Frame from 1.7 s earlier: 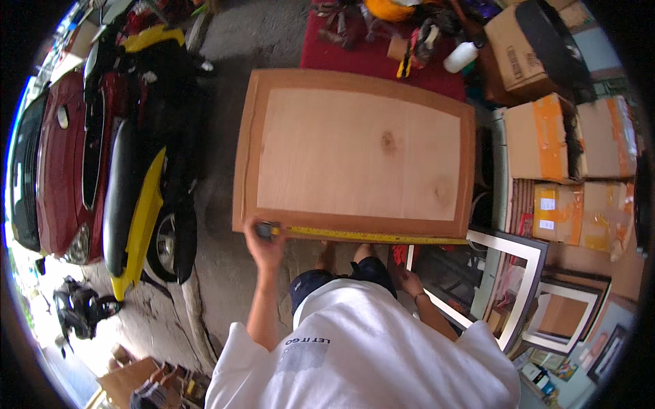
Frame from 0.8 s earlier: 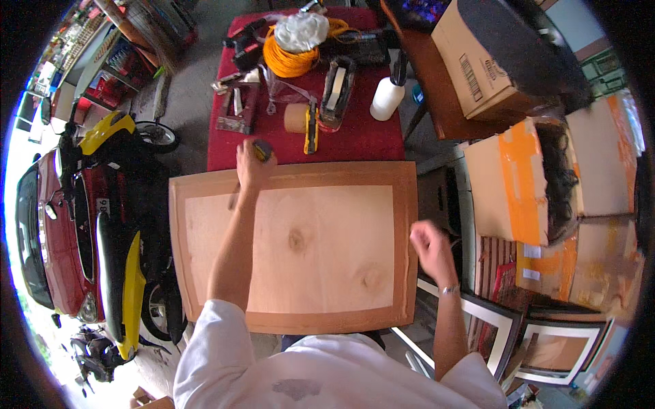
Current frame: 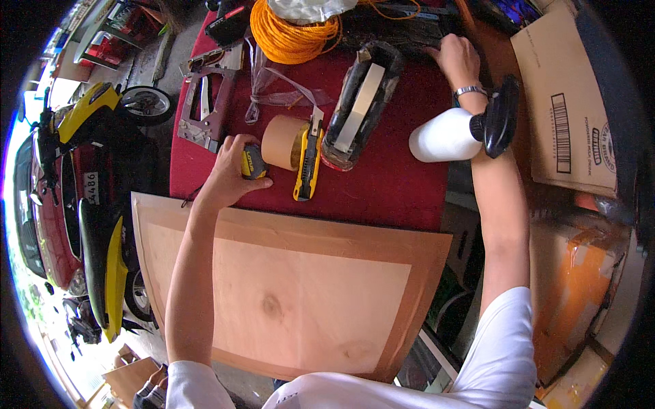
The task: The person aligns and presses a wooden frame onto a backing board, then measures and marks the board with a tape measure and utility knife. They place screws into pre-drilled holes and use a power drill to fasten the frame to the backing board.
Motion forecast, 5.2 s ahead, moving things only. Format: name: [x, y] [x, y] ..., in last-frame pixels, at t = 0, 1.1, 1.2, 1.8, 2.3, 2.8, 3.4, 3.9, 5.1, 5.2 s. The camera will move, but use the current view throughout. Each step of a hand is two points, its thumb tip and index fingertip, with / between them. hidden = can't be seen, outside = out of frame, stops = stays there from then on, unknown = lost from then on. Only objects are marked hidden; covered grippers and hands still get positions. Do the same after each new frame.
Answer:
small metal hanger: hidden hidden hidden hidden hidden hidden hidden [222, 344] [226, 364] [224, 363]
left hand: [269, 184]/[254, 139] [267, 184]/[250, 138] [263, 185]/[245, 139] [345, 22]/[343, 28] [360, 30]/[353, 24] [270, 74]/[265, 70] [255, 323]/[253, 320] [222, 342]/[224, 336] [222, 364]/[224, 362] [220, 363]/[222, 362]
right hand: [429, 49]/[444, 51] [509, 61]/[507, 57] [542, 98]/[541, 91] [339, 311]/[342, 304] [343, 309]/[346, 302] [347, 303]/[348, 301] [296, 318]/[294, 312] [224, 348]/[218, 342] [278, 325]/[282, 321] [289, 306]/[294, 302]

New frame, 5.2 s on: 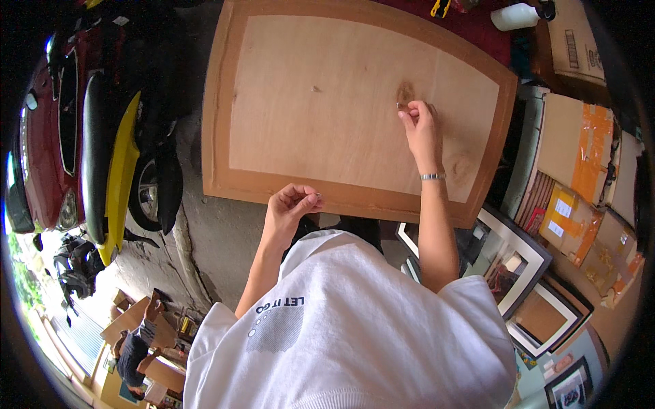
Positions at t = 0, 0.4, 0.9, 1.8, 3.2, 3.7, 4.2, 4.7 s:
small metal hanger: [317, 195] [328, 180] [342, 188] hidden hidden hidden hidden hidden
small metal hanger: hidden [385, 155] [407, 125] [407, 125] [407, 125] [407, 125] [407, 125] hidden
left hand: [313, 195]/[314, 195] [322, 181]/[323, 179] [338, 187]/[338, 183] [317, 197]/[314, 198] [310, 227]/[310, 227] [303, 212]/[301, 212] [305, 288]/[304, 289] [286, 263]/[283, 265]
right hand: [408, 107]/[411, 106] [381, 137]/[381, 137] [343, 191]/[355, 187] [459, 31]/[459, 28] [429, 12]/[443, 5] outside outside [405, 142]/[404, 140]

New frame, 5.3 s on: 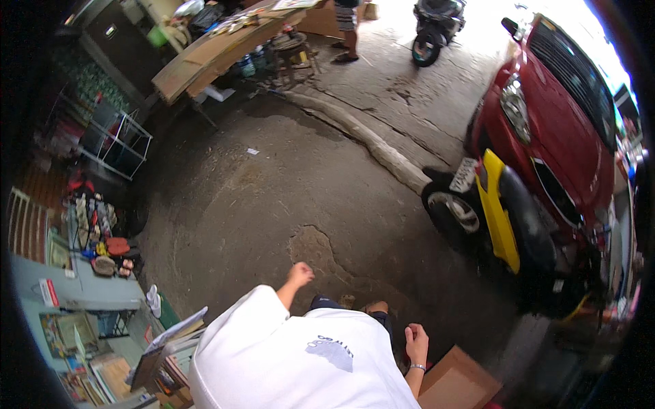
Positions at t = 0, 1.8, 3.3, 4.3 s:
orange-handled awl: hidden [257, 13] [268, 13] [281, 65]
left hand: [312, 273]/[309, 272] [252, 140]/[251, 141] [234, 82]/[233, 83] [233, 74]/[232, 75]
right hand: [409, 329]/[411, 327] [305, 83]/[309, 84] [267, 22]/[271, 20] [279, 72]/[281, 78]

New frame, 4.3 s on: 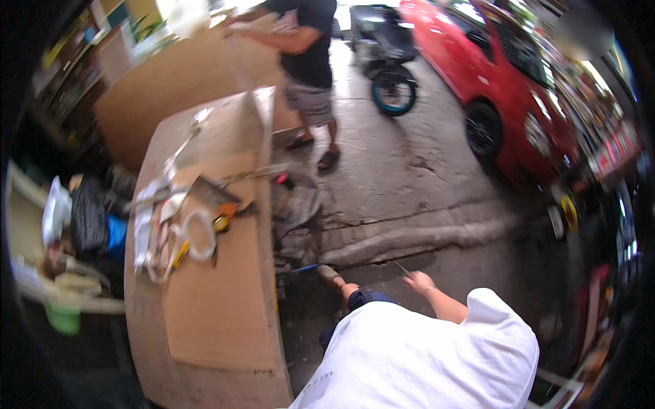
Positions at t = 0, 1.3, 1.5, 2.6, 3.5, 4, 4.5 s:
orange-handled awl: [406, 272] outside outside hidden [591, 336] [602, 303] [601, 290]
left hand: [288, 331]/[285, 331] [504, 322]/[502, 320] [539, 352]/[538, 350] [586, 324]/[585, 323] [587, 322]/[586, 322] [588, 328]/[588, 326] [585, 334]/[584, 335]
right hand: [403, 280]/[409, 283] [491, 407]/[484, 408] outside unknown

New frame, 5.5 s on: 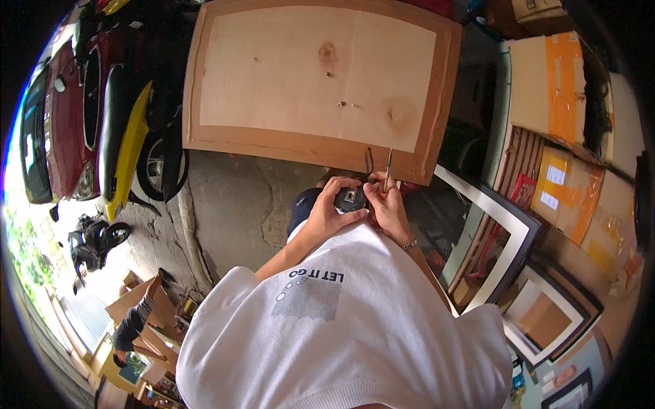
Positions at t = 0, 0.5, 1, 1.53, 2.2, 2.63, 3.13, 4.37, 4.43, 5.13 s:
black and yellow tape measure: [350, 198] [225, 159] [231, 147] [231, 143] [231, 142] [232, 142] [246, 129] hidden hidden [276, 77]
orange-handled awl: [387, 179] [442, 190] [448, 185] [373, 191] [367, 188] [365, 187] [366, 184] [370, 171] [365, 168] [353, 126]
left hand: [365, 211]/[355, 182] [246, 156]/[225, 146] [250, 146]/[224, 135] [253, 146]/[219, 136] [253, 145]/[218, 138] [254, 145]/[218, 138] [268, 130]/[240, 120] [332, 149]/[335, 156] [331, 150]/[333, 155] [283, 94]/[270, 66]
right hand: [365, 184]/[368, 186] [427, 186]/[427, 186] [437, 181]/[440, 182] [375, 208]/[378, 190] [368, 204]/[371, 188] [366, 203]/[370, 186] [371, 202]/[371, 183] [373, 181]/[376, 174] [370, 173]/[375, 169] [335, 125]/[335, 137]

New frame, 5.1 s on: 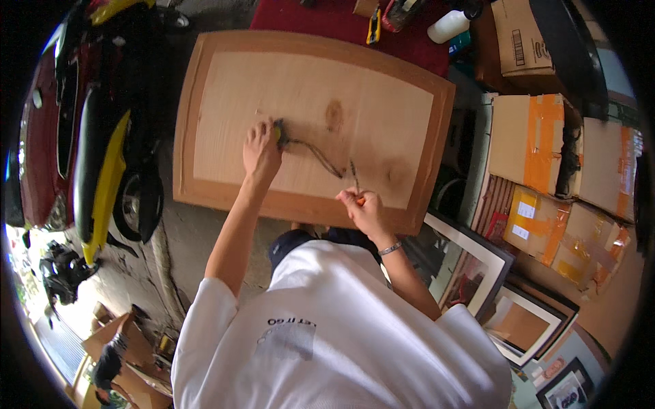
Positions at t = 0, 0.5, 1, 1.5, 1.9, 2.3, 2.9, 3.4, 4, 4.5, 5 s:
black and yellow tape measure: [277, 134] [307, 129] [358, 117] [363, 110] [375, 116] [308, 40] [280, 31] [270, 33] [270, 32] [260, 35] [267, 34]
orange-handled awl: [358, 191] [344, 135] [389, 121] [399, 116] [404, 112] [461, 93] [467, 100] [405, 76] [408, 74] [411, 66] [408, 58]
left hand: [281, 150]/[270, 119] [324, 134]/[290, 120] [343, 109]/[342, 102] [379, 115]/[355, 96] [391, 128]/[377, 108] [290, 51]/[271, 44] [282, 44]/[255, 29] [295, 39]/[260, 25] [296, 39]/[258, 27] [288, 35]/[251, 36] [289, 32]/[258, 36]
right hand: [342, 191]/[340, 201] [325, 142]/[324, 136] [367, 128]/[367, 116] [384, 114]/[380, 120] [390, 114]/[387, 118] [448, 96]/[445, 95] [457, 96]/[461, 99] [417, 90]/[411, 77] [420, 86]/[412, 73] [428, 73]/[416, 63] [415, 59]/[413, 56]

